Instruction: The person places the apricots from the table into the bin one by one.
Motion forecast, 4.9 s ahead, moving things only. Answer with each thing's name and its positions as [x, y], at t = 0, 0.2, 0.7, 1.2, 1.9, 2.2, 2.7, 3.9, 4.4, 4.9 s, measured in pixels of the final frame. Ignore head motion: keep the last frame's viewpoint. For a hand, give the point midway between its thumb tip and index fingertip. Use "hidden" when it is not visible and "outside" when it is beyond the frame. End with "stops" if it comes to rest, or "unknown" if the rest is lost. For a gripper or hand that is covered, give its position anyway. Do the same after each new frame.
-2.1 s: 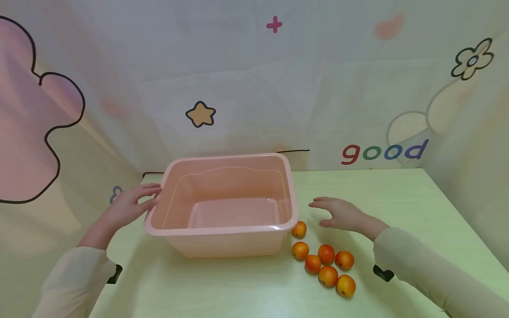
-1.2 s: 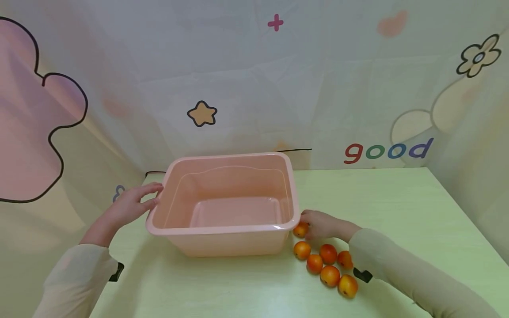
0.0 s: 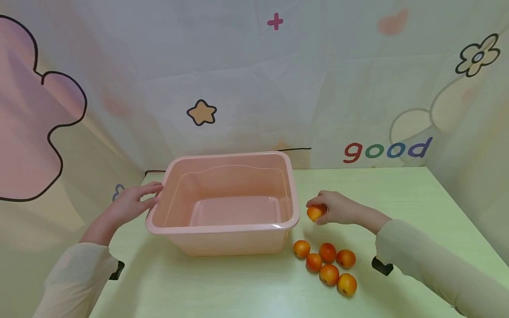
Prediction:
yellow-orange apricot: [316, 212] [320, 206] [316, 188] [293, 180] [255, 183] [241, 181] [235, 176] [244, 206] [248, 220] [248, 220]
right hand: [309, 213] [313, 207] [309, 192] [288, 183] [259, 186] [246, 184] [240, 181] [245, 206] [242, 199] [258, 177]

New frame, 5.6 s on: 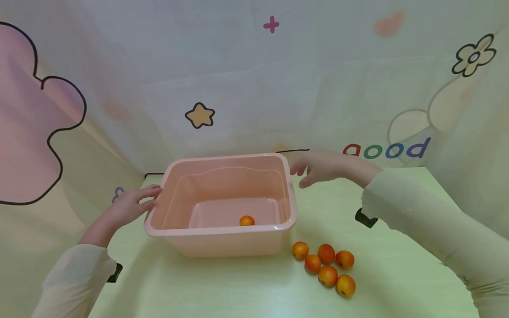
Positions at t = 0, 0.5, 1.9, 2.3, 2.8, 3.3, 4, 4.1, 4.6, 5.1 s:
yellow-orange apricot: [300, 250] [300, 250] [299, 249] [299, 248] [304, 234] [309, 218] [310, 194] [309, 189] [292, 179] [268, 180]
right hand: [296, 180] [308, 204] [295, 244] [295, 243] [300, 231] [305, 216] [306, 195] [304, 192] [290, 182] [271, 184]

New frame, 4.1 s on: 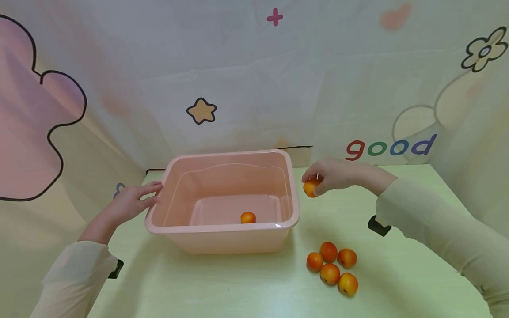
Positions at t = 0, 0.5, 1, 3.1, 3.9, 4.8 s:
yellow-orange apricot: [312, 187] [295, 177] [271, 177] hidden [245, 200] [245, 200]
right hand: [307, 190] [293, 180] [273, 181] unknown

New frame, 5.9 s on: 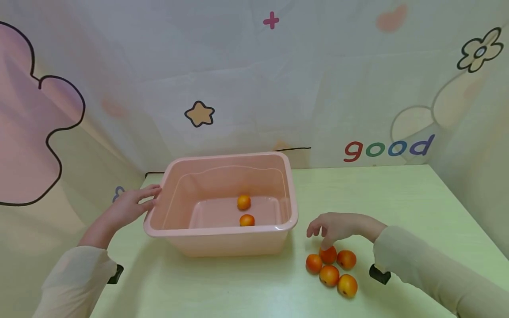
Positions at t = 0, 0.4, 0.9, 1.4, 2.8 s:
red-orange apricot: [328, 254] [327, 253] [327, 253] [324, 245] [317, 198]
right hand: [313, 238] [322, 247] [322, 248] [320, 242] [313, 198]

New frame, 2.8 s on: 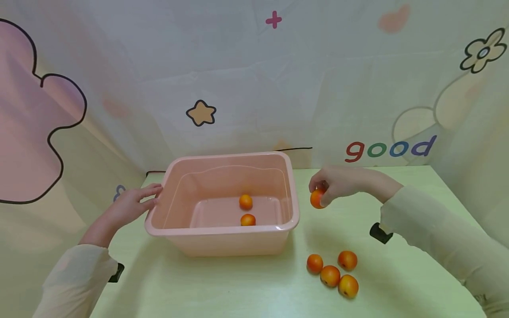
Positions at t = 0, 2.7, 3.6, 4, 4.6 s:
red-orange apricot: [319, 198] [233, 199] [232, 205] [235, 213] [235, 213]
right hand: [315, 198] [233, 194] [235, 195] [233, 191] [246, 187]

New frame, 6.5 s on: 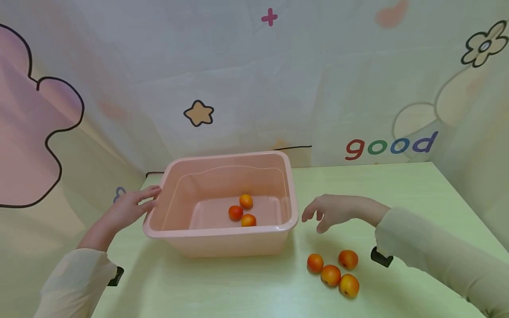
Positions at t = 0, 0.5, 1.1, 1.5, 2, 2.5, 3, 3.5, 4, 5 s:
red-orange apricot: [315, 262] [315, 262] [315, 262] [314, 262] [312, 256] [313, 245] [316, 231] [318, 216] [312, 200] [264, 181]
right hand: [309, 223] [309, 239] [308, 253] [307, 257] [308, 252] [308, 241] [312, 228] [315, 214] [309, 198] [264, 180]

